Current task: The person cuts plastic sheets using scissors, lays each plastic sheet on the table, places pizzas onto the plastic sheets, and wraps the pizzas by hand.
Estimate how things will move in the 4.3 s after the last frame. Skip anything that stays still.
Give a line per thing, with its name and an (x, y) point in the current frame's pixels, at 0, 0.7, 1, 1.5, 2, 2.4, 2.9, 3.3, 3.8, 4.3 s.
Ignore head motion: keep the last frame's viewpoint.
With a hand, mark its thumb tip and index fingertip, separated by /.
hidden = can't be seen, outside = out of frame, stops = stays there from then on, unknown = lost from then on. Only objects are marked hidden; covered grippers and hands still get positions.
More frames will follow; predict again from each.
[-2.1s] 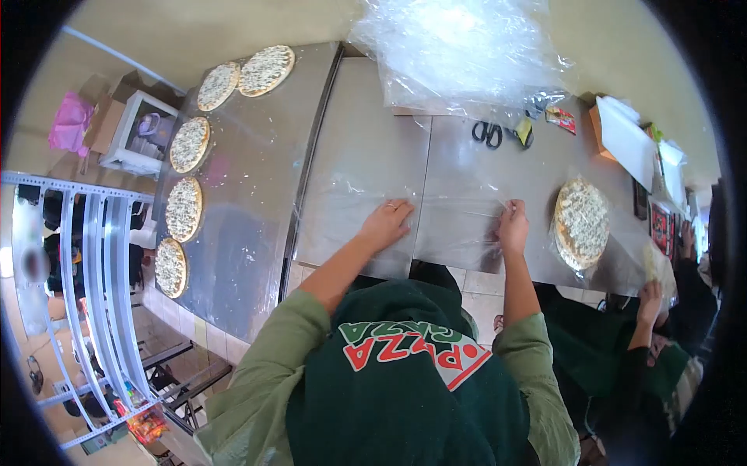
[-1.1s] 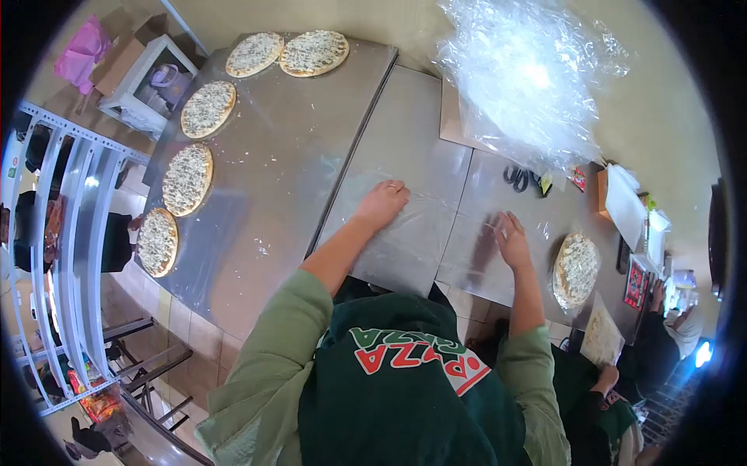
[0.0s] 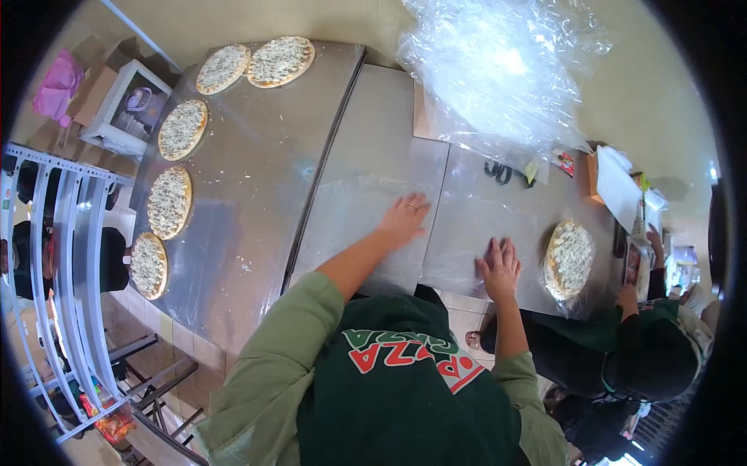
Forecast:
cheese-topped pizza: (148, 266) (148, 266) (148, 266) (147, 262) (200, 254) (415, 239) (448, 239) (425, 237) stops
left hand: (425, 242)/(427, 204) (380, 260)/(373, 209) (157, 276)/(166, 273) (147, 298)/(146, 272) (178, 249)/(186, 229) (393, 211)/(416, 210) (397, 209)/(414, 214) (343, 174)/(337, 164) (318, 140)/(320, 125) (420, 211)/(423, 183)
right hand: (480, 264)/(497, 240) (486, 290)/(489, 262) (491, 279)/(489, 255) (496, 267)/(499, 246) (495, 270)/(499, 257) (501, 272)/(503, 260) (493, 270)/(498, 258) (314, 266)/(311, 250) (413, 261)/(417, 255) (457, 285)/(459, 285)

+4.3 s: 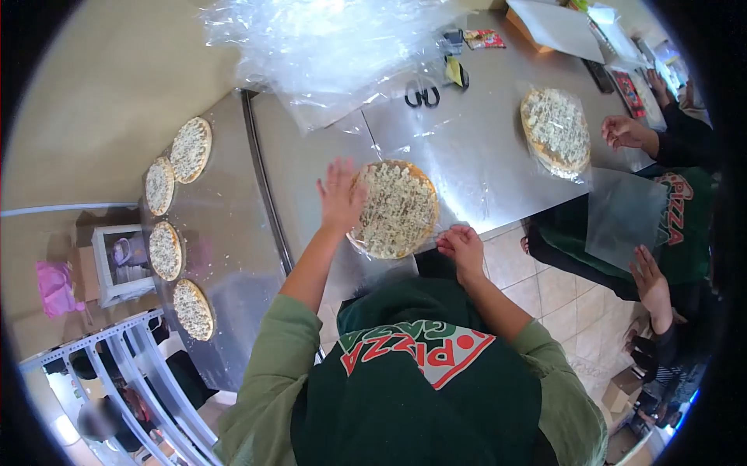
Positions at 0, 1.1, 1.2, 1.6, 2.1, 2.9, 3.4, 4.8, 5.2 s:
cheese-topped pizza: (391, 210) (391, 210) (391, 210) (391, 210) (391, 210) (391, 210) (391, 210) (560, 131) (564, 131)
clear plastic sheet: (406, 211) (418, 195) (419, 197) (417, 199) (419, 197) (395, 208) (394, 212) (559, 131) (564, 133)
left hand: (367, 191)/(351, 165) (455, 189)/(459, 163) (470, 185)/(475, 148) (465, 195)/(477, 142) (466, 188)/(480, 133) (375, 161)/(372, 164) (381, 192)/(371, 164) (508, 72)/(513, 57) (318, 14)/(312, 5)
right hand: (450, 233)/(453, 230) (473, 200)/(483, 175) (488, 200)/(492, 183) (481, 207)/(488, 199) (499, 191)/(514, 182) (394, 258)/(392, 251) (420, 220)/(425, 208) (595, 145)/(595, 139) (506, 53)/(505, 31)

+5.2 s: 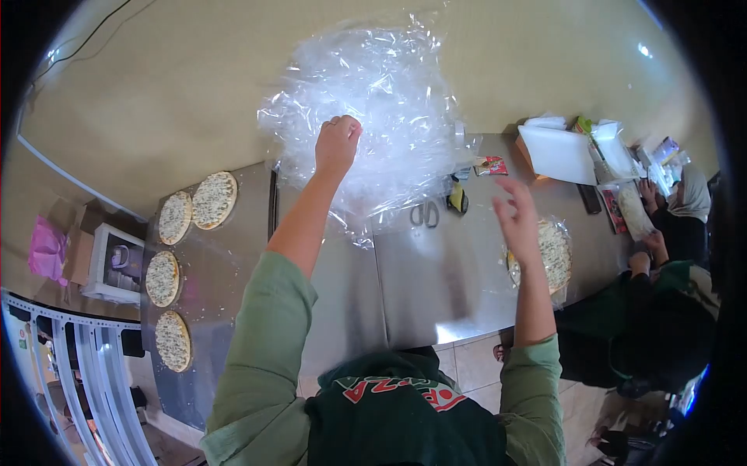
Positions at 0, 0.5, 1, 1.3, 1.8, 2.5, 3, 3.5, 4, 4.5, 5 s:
clear plastic sheet: hidden hidden (351, 206) (343, 270) (327, 312) (329, 307) (354, 284) (366, 289) (354, 309) (354, 308) (355, 286)
left hand: (359, 131)/(357, 121) (309, 165)/(295, 148) (349, 242)/(346, 239) (316, 340)/(316, 335) (342, 335)/(323, 305) (346, 329)/(338, 306) (299, 304)/(304, 294) (297, 263)/(300, 264) (342, 300)/(334, 300) (287, 298)/(264, 290) (277, 307)/(286, 316)
right hand: (497, 202)/(501, 181) (348, 153)/(351, 125) (355, 157)/(358, 137) (368, 150)/(371, 136) (356, 165)/(352, 138) (350, 308)/(352, 311) (373, 293)/(372, 295) (419, 320)/(415, 324) (388, 320)/(382, 307) (344, 307)/(339, 304) (385, 302)/(381, 297)

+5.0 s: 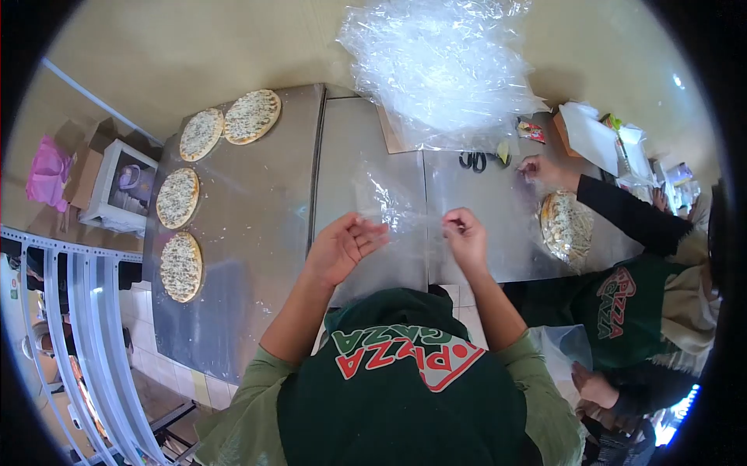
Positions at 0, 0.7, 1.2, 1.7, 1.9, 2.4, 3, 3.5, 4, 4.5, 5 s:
cheese-topped pizza: (181, 267) (181, 267) (181, 267) (181, 267) (181, 267) (181, 267) (181, 267) (196, 271) (357, 240) (451, 236) (431, 235)
clear plastic sheet: (399, 216) (406, 247) (406, 254) (406, 253) (410, 243) (415, 245) (413, 246) (413, 246) (413, 246) (413, 246) (403, 247)
left hand: (349, 209)/(359, 219) (387, 225)/(390, 246) (321, 226)/(330, 241) (416, 253)/(414, 233) (413, 252)/(403, 209) (386, 287)/(382, 234) (161, 318)/(183, 306) (177, 279)/(176, 261) (327, 234)/(344, 221) (428, 220)/(445, 216) (344, 197)/(336, 186)
right hand: (448, 224)/(446, 218) (447, 237)/(445, 234) (501, 220)/(499, 223) (503, 221)/(506, 215) (511, 222)/(516, 214) (478, 262)/(483, 218) (481, 229)/(488, 205) (487, 235)/(489, 215) (492, 232)/(491, 218) (496, 234)/(492, 224) (349, 286)/(344, 272)

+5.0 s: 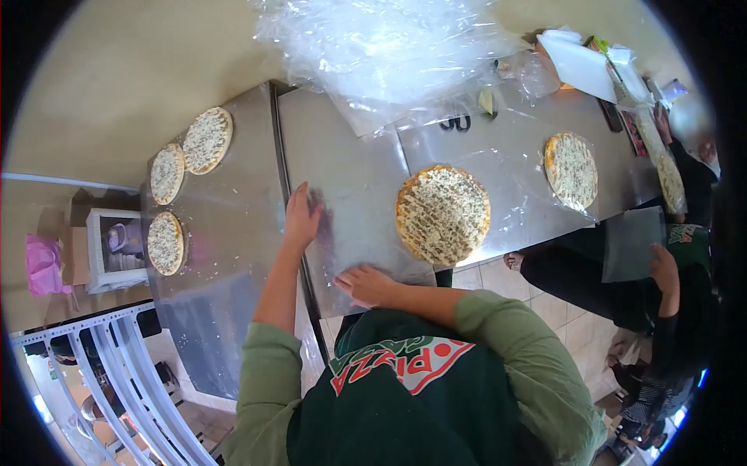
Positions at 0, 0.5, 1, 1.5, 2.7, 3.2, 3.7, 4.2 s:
cheese-topped pizza: (442, 214) (442, 214) (442, 214) (442, 214) (442, 214) (442, 214) (426, 222) (528, 158)
clear plastic sheet: (403, 227) (382, 227) (425, 222) (424, 210) (417, 222) (418, 221) (393, 222) (488, 162)
left hand: (319, 201)/(308, 191) (276, 200)/(280, 198) (412, 222)/(406, 188) (482, 210)/(490, 180) (404, 217)/(401, 188) (393, 200)/(387, 177) (365, 235)/(366, 231) (486, 146)/(493, 152)
right hand: (349, 294)/(341, 281) (339, 291)/(340, 293) (465, 250)/(461, 251) (496, 202)/(508, 182) (423, 272)/(419, 264) (418, 283)/(417, 276) (449, 215)/(448, 206) (548, 161)/(548, 145)

